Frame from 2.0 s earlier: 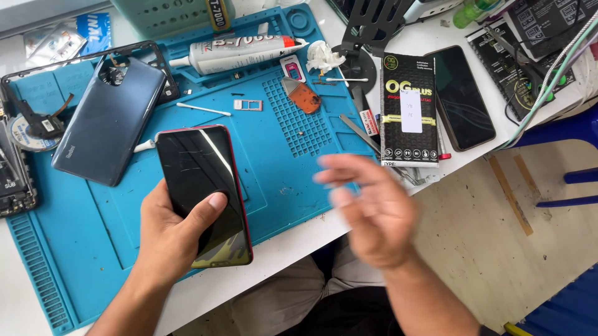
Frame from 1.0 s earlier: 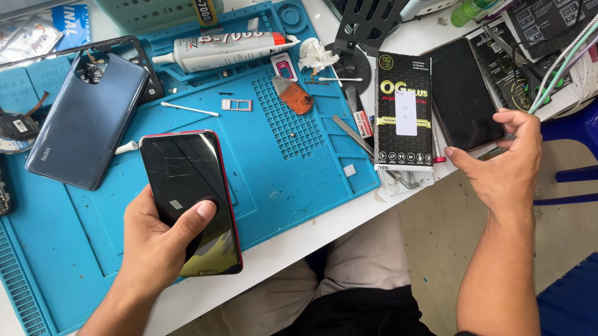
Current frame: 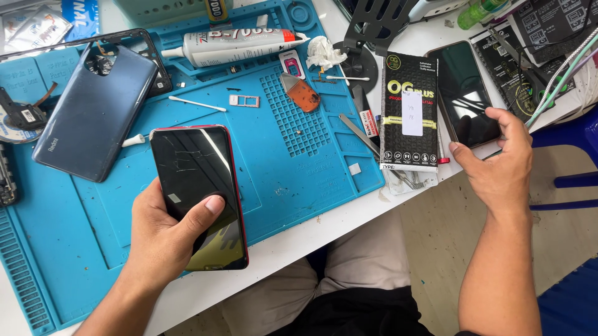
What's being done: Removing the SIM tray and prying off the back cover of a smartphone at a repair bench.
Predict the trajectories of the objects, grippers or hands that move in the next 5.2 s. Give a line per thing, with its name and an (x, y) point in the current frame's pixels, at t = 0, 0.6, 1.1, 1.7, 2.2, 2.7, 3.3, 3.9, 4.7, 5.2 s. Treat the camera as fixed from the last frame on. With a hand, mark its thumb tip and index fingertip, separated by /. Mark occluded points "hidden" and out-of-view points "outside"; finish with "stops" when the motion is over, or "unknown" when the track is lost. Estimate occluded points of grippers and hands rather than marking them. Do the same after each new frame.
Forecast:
left hand: (217, 200)/(209, 184) (218, 199)/(211, 180) (216, 198)/(211, 179) (209, 192)/(205, 179) (206, 184)/(196, 180) (219, 192)/(207, 186) (217, 203)/(214, 186) (219, 207)/(219, 187) (224, 211)/(220, 190) (219, 208)/(217, 188)
right hand: (455, 147)/(486, 112) (456, 144)/(494, 111) (455, 146)/(497, 118) (296, 217)/(286, 193) (240, 233)/(237, 211) (241, 211)/(236, 185) (235, 198)/(238, 129) (236, 195)/(237, 129) (242, 183)/(236, 133) (234, 162)/(229, 122)

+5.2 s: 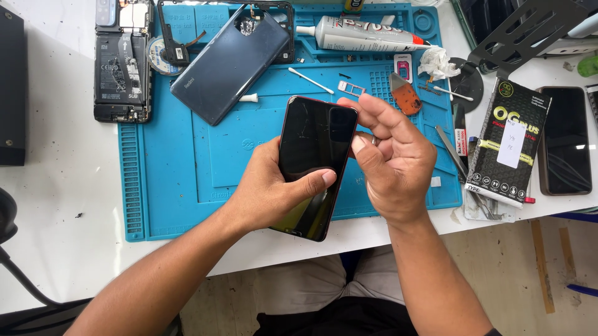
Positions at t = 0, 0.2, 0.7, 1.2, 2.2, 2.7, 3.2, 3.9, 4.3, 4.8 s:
red smartphone with cracked screen: (313, 167) (312, 169) (314, 174) (308, 180) (281, 194) (280, 203) (280, 205) (280, 208) (287, 194) (298, 117)
left hand: (331, 175)/(325, 158) (332, 174)/(323, 159) (334, 180)/(326, 163) (325, 194)/(318, 177) (285, 222)/(282, 198) (283, 234)/(279, 207) (283, 236)/(279, 210) (283, 239)/(282, 211) (262, 159)/(294, 157) (273, 113)/(277, 97)
right hand: (356, 138)/(362, 101) (356, 133)/(361, 104) (368, 126)/(368, 111) (369, 144)/(358, 131) (345, 186)/(341, 171) (344, 203)/(327, 159) (343, 201)/(324, 158) (341, 193)/(323, 156) (361, 175)/(345, 137) (355, 164)/(381, 124)

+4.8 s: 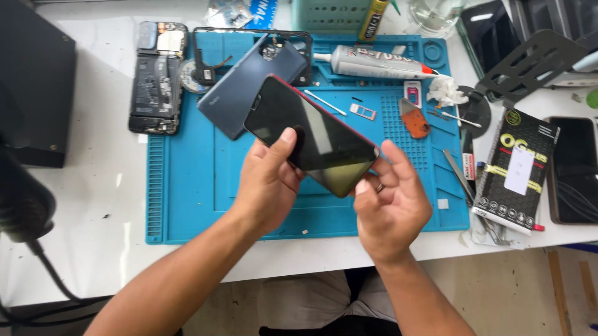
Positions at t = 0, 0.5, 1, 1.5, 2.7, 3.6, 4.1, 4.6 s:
red smartphone with cracked screen: (311, 136) (281, 136) (285, 137) (289, 146) (296, 149) (300, 148) (294, 147) (301, 153)
left hand: (288, 132)/(292, 118) (275, 125)/(283, 123) (280, 139)/(293, 147) (285, 142)/(297, 149) (305, 137)/(309, 141) (306, 137)/(309, 136) (302, 143)/(303, 142) (308, 153)/(310, 144)
right hand: (363, 183)/(389, 146) (329, 194)/(346, 158) (342, 183)/(359, 151) (345, 188)/(357, 154) (368, 183)/(366, 169) (356, 199)/(349, 177) (353, 197)/(350, 173) (353, 203)/(353, 181)

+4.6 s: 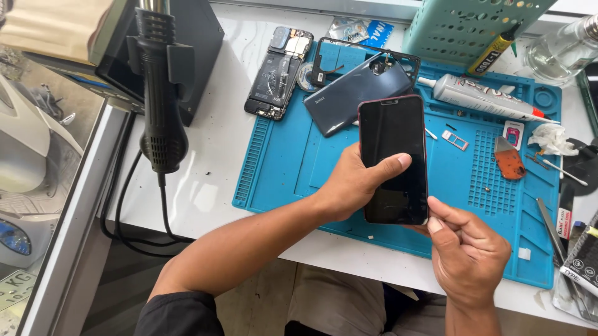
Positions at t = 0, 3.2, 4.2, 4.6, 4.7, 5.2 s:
red smartphone with cracked screen: (393, 160) (421, 167) (435, 167) (436, 165) (434, 162) (438, 167)
right hand: (431, 219)/(436, 199) (439, 213)/(430, 185) (436, 215)/(442, 191) (437, 214)/(441, 185) (433, 216)/(443, 187) (428, 224)/(440, 194)

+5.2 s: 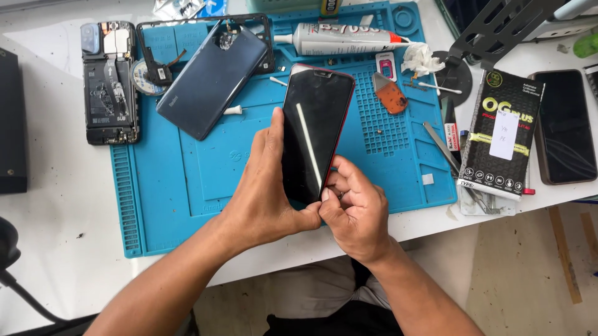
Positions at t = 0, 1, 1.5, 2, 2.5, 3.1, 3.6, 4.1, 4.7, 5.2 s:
red smartphone with cracked screen: (313, 135) (311, 138) (313, 141) (316, 144) (317, 147) (313, 145) (313, 145) (312, 146) (314, 150) (317, 154)
left hand: (321, 205)/(276, 107) (316, 210)/(271, 108) (316, 212)/(276, 110) (318, 216)/(277, 113) (320, 221)/(280, 116) (323, 206)/(281, 116) (318, 207)/(281, 117) (318, 209)/(278, 119) (319, 212)/(280, 121) (320, 216)/(288, 123)
right hand: (327, 194)/(329, 160) (327, 181)/(325, 149) (328, 178)/(336, 135) (333, 175)/(338, 140) (338, 168)/(341, 144) (336, 170)/(336, 146) (332, 169)/(337, 135) (334, 158)/(342, 119) (341, 151)/(342, 119) (346, 146)/(362, 96)

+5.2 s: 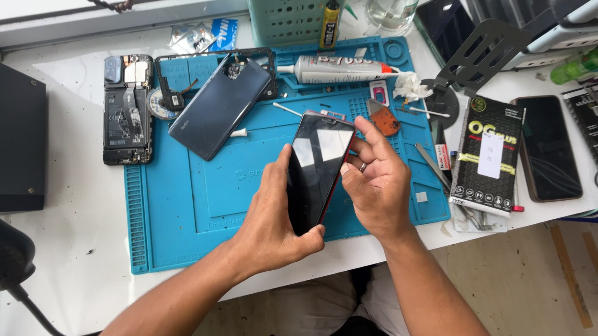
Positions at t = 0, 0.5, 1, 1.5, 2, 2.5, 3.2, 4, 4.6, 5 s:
red smartphone with cracked screen: (317, 173) (319, 175) (321, 177) (324, 179) (326, 184) (321, 182) (319, 188) (305, 165) (301, 167) (277, 173)
red phone back cover: hidden hidden hidden hidden hidden hidden hidden (313, 163) (308, 167) (291, 174)
left hand: (319, 231)/(289, 144) (321, 234)/(290, 147) (319, 235)/(293, 148) (320, 238)/(297, 149) (318, 245)/(302, 152) (305, 243)/(300, 151) (296, 248)/(305, 155) (311, 214)/(316, 168) (302, 222)/(318, 166) (285, 232)/(311, 194)
right hand: (343, 165)/(357, 120) (351, 160)/(355, 124) (355, 156)/(357, 128) (362, 153)/(360, 132) (376, 151)/(366, 143) (370, 157)/(357, 142) (373, 169)/(363, 158) (301, 240)/(312, 182) (305, 242)/(317, 186) (286, 258)/(302, 194)

